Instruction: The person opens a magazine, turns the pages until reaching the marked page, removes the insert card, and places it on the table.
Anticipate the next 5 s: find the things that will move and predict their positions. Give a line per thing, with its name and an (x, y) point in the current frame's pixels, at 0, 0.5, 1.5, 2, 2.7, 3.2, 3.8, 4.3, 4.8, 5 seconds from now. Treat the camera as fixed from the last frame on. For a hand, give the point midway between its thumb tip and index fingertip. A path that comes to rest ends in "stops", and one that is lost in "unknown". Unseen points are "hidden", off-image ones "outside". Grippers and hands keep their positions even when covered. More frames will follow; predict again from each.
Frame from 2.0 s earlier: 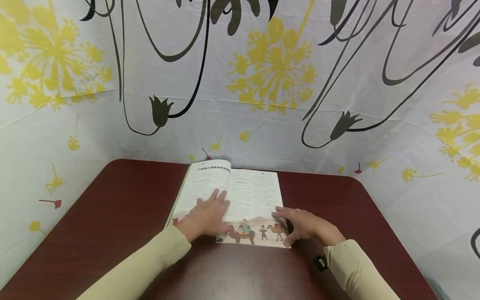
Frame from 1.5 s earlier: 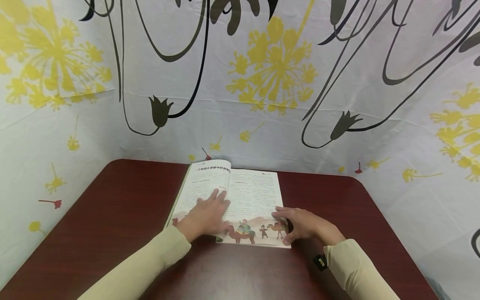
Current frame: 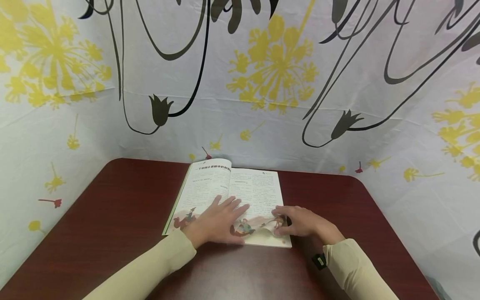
left hand: (251, 223) (249, 217) (248, 212) (246, 217) (242, 213) (236, 216) (234, 213) stops
right hand: (278, 224) (280, 221) (289, 214) (283, 225) stops

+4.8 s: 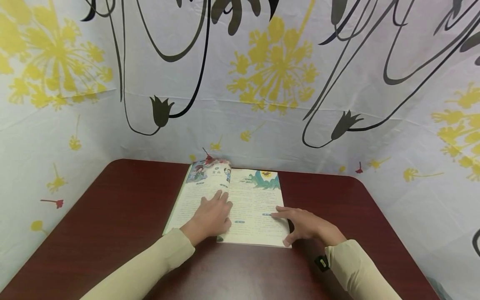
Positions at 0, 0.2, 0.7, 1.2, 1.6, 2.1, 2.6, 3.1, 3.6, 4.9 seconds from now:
left hand: (231, 213) (234, 212) (251, 220) (254, 227) (253, 223) (255, 216) (255, 212) (241, 216) (237, 216) (232, 213)
right hand: (282, 229) (282, 229) (281, 228) (279, 227) (279, 225) (288, 213) (284, 223) (282, 229) stops

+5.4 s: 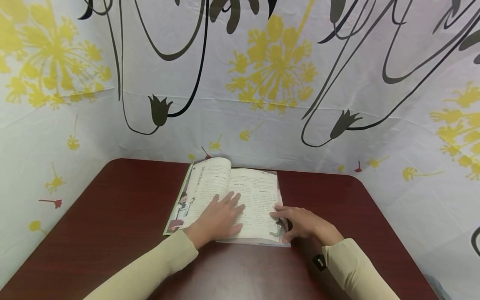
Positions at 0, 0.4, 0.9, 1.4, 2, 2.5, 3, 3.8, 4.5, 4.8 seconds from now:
left hand: (247, 216) (253, 226) (251, 213) (252, 211) (242, 214) (238, 211) (235, 210) (235, 209) (251, 224) (250, 222)
right hand: (282, 229) (278, 226) (285, 216) (280, 222) (280, 230) (281, 230) (280, 230) (280, 229) (276, 221) (276, 214)

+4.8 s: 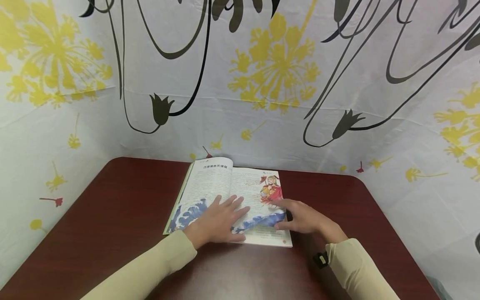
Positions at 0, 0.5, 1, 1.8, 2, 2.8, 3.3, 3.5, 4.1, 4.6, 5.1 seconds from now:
left hand: (251, 223) (253, 216) (256, 214) (244, 217) (241, 219) (237, 216) (235, 214) (234, 213) (234, 210) (233, 209) (240, 210)
right hand: (277, 214) (281, 209) (286, 204) (282, 220) (282, 223) (282, 228) (282, 228) unknown

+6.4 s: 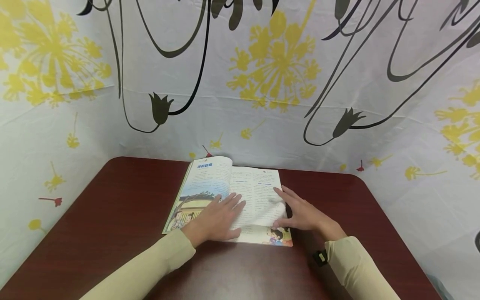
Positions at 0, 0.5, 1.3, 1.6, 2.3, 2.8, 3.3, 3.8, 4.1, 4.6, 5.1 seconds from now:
left hand: (248, 215) (253, 210) (243, 215) (242, 218) (239, 218) (235, 217) (233, 217) (233, 213) stops
right hand: (278, 207) (284, 202) (283, 209) (281, 221) (281, 226) (281, 226) (281, 226) (281, 226) (276, 216) (257, 196) (249, 200)

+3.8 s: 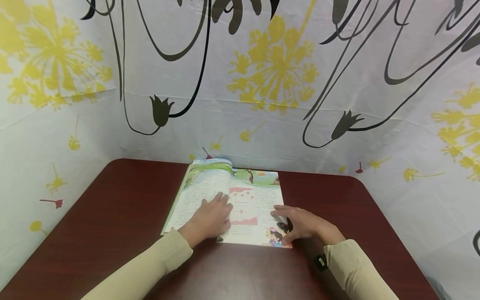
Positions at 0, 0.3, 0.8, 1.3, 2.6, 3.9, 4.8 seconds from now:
pink and white insert card: (243, 207) (243, 207) (243, 207) (243, 207) (245, 202) (247, 209) (274, 204)
right hand: (280, 227) (275, 217) (257, 197) (248, 201) (250, 196) (258, 191) (287, 184)

